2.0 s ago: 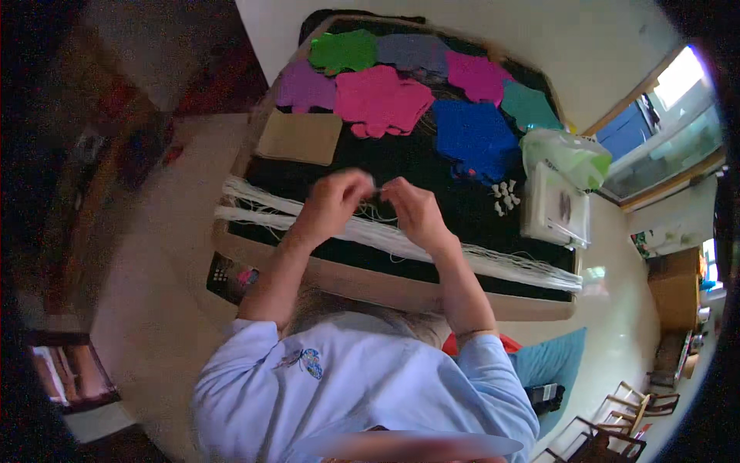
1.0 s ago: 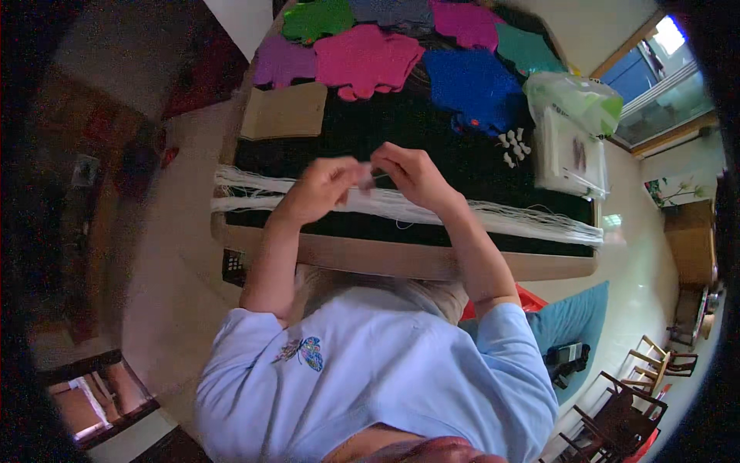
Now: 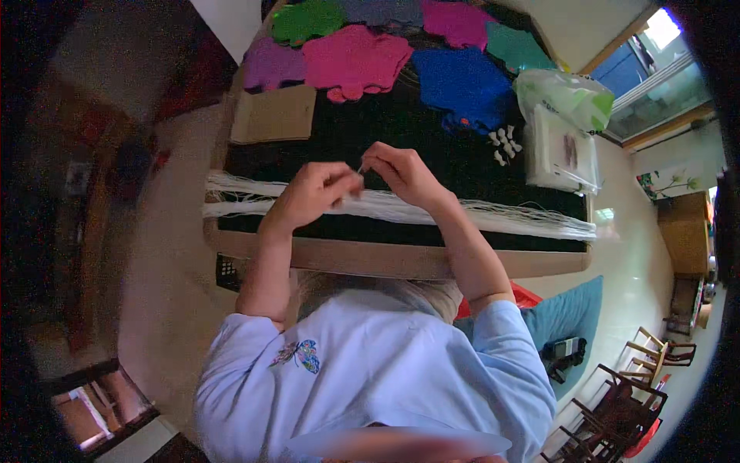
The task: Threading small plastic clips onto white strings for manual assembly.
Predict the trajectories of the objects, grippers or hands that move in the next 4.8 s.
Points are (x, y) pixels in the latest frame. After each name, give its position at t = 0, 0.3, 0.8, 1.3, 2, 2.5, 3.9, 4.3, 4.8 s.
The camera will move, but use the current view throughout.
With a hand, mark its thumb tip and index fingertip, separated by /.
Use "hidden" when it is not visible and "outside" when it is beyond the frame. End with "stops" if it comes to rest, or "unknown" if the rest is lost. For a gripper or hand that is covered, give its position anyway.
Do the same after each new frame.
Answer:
white string: (357, 179) (357, 174) (360, 160) (357, 157) (356, 166) (359, 169) (365, 163) (360, 155) (354, 155)
left hand: (353, 168)/(361, 162) (353, 169)/(360, 174) (356, 158)/(362, 158) (356, 153)/(363, 166) (350, 148)/(357, 171) (341, 141)/(348, 153) (362, 167)/(359, 160) (361, 160)/(362, 159) (357, 159)/(355, 161)
right hand: (371, 164)/(369, 164) (374, 159)/(371, 157) (375, 159)/(371, 160) (375, 157)/(370, 146) (364, 173)/(367, 164) (375, 171)/(375, 164) (378, 166)/(377, 162) (371, 163)/(370, 157) (370, 169)/(368, 164)

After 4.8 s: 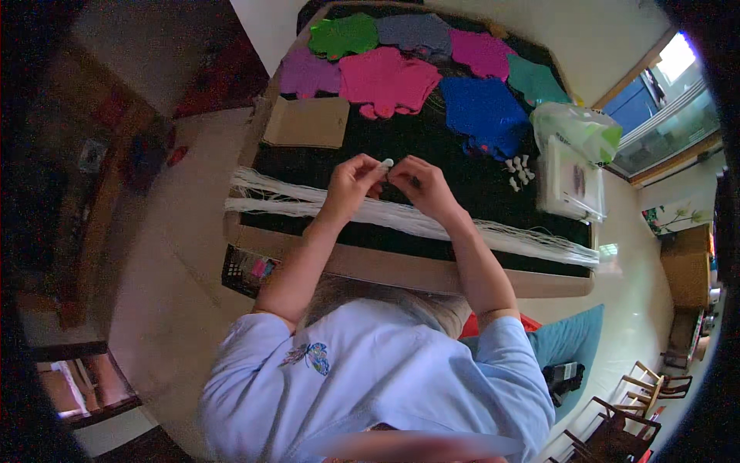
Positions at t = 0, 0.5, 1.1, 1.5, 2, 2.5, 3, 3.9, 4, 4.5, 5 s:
white string: (386, 166) (387, 162) (403, 163) (507, 172) stops
white string: hidden hidden hidden hidden (427, 208) (436, 190) (411, 188) (432, 167) (432, 163) (379, 156) (414, 146)
left hand: (386, 171)/(383, 173) (388, 165)/(385, 172) (404, 168)/(402, 172) (409, 192)/(411, 188) (428, 206)/(418, 204) (424, 188)/(423, 186) (269, 174)/(269, 167) (404, 159)/(395, 159) (418, 160)/(404, 163) (312, 132)/(320, 139) (381, 155)/(395, 159)
right hand: (397, 181)/(396, 177) (397, 179)/(397, 176) (410, 165)/(403, 162) (509, 162)/(511, 163) (510, 169)/(514, 165) (450, 192)/(448, 189) (545, 186)/(539, 183) (450, 136)/(432, 133) (437, 141)/(419, 133) (408, 166)/(404, 161) (435, 158)/(432, 155)

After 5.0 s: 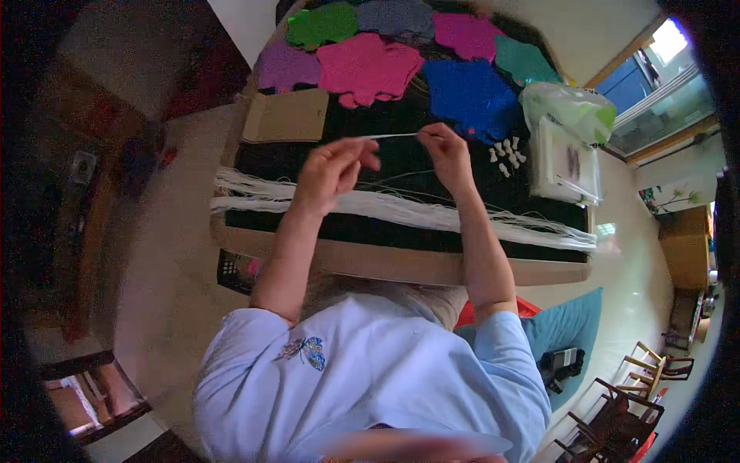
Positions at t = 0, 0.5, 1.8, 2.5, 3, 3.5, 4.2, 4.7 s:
white string: (395, 135) (381, 149) (374, 160) (366, 176) (366, 157) stops
left hand: (360, 148)/(375, 151) (361, 138)/(376, 149) (359, 162)/(375, 173) (357, 169)/(362, 174) (365, 166)/(376, 175) (362, 181)/(379, 189) (373, 178)/(385, 180) (373, 183)/(386, 172)
right hand: (419, 147)/(417, 144) (393, 168)/(390, 166) (384, 180)/(383, 181) (387, 174)/(388, 185) (385, 180)/(384, 185) (388, 181)/(387, 183) (390, 175)/(388, 179) (391, 175)/(390, 178)

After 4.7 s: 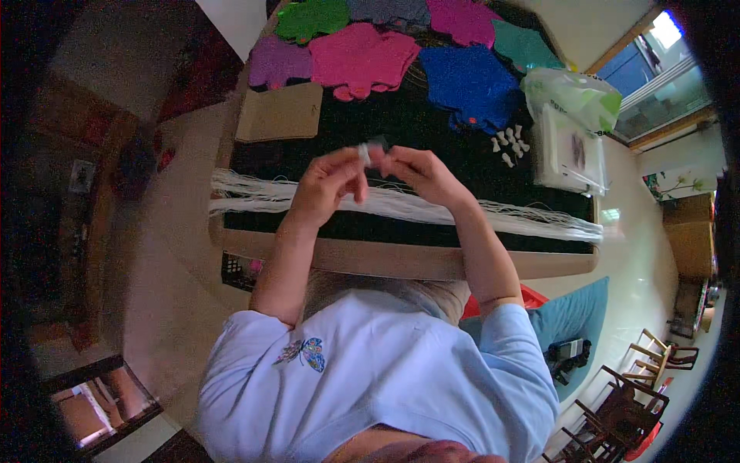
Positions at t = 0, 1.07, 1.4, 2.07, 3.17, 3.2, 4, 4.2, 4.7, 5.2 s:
white string: (364, 154) (376, 166) (372, 165) (379, 176) (373, 164) (373, 168) (388, 182) (377, 166) (370, 153) (374, 155)
left hand: (370, 178)/(383, 165) (375, 158)/(376, 177) (369, 153)/(366, 149) (372, 178)/(374, 173) (364, 158)/(362, 155) (366, 163)/(364, 159) (377, 177)/(372, 175) (379, 168)/(375, 161) (368, 154)/(367, 150) (372, 159)/(368, 155)
right hand: (388, 169)/(387, 172) (378, 176)/(383, 167) (382, 177)/(384, 172) (385, 176)/(388, 179) (378, 174)/(379, 169) (380, 174)/(381, 169) (388, 167)/(389, 163) (380, 172)/(382, 168) (373, 172)/(373, 171) (380, 170)/(379, 167)

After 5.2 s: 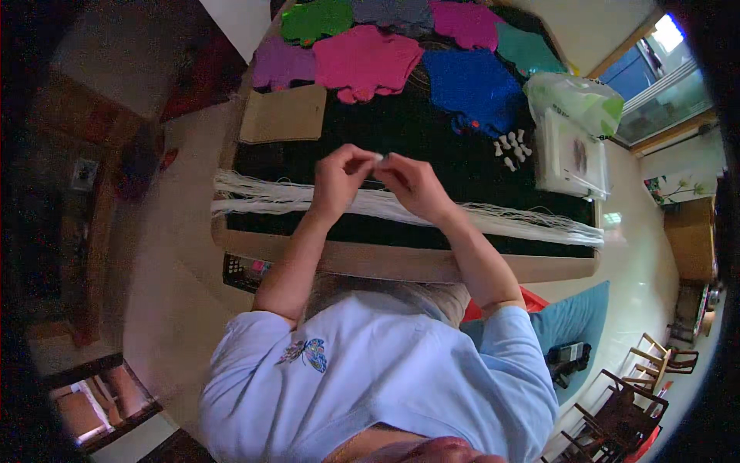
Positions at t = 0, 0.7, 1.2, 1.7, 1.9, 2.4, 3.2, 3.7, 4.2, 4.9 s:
white string: (378, 159) (377, 153) (382, 164) (393, 182) (381, 164) (479, 125) hidden hidden hidden hidden
white string: hidden hidden hidden hidden hidden hidden hidden (401, 179) (396, 155) (393, 178)
left hand: (375, 163)/(372, 159) (375, 159)/(373, 157) (378, 168)/(376, 164) (385, 183)/(383, 179) (381, 171)/(377, 166) (369, 179)/(371, 173) (379, 187)/(380, 181) (384, 180)/(384, 171) (368, 166)/(367, 161) (194, 183)/(191, 183)
right hand: (384, 173)/(382, 170) (383, 174)/(381, 170) (387, 169)/(387, 167) (393, 162)/(393, 159) (390, 163)/(389, 162) (486, 131)/(489, 129) (482, 156)/(479, 153) (420, 180)/(422, 177) (428, 157)/(422, 160) (600, 188)/(597, 189)

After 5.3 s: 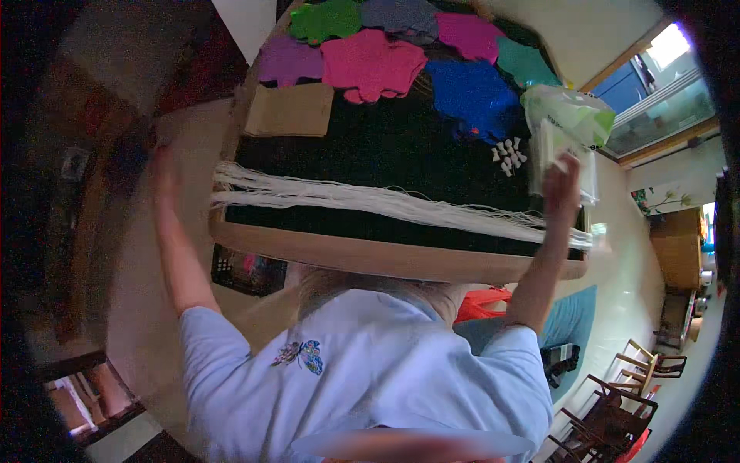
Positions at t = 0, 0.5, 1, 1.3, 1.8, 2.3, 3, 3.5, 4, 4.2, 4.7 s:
white string: (401, 172) (404, 162) (348, 156) (373, 163) (380, 149) (388, 165) (387, 176) (386, 190) (388, 187) (390, 179) (374, 137)
left hand: (186, 151)/(188, 149) (399, 157)/(387, 160) (267, 122)/(273, 123) (348, 187)/(352, 195) (384, 152)/(391, 153) (385, 157)/(388, 161) (378, 171)/(391, 168) (378, 178)/(389, 172) (379, 189)/(386, 175) (386, 179)/(390, 166) (373, 165)/(381, 152)
right hand: (574, 162)/(559, 155) (401, 150)/(396, 126) (389, 165)/(383, 162) (400, 161)/(394, 157) (394, 175)/(390, 173) (397, 170)/(394, 170) (403, 167)/(400, 166) (400, 171)/(397, 170) (401, 168)/(398, 167) (399, 169)/(396, 169) (397, 172)/(395, 174)

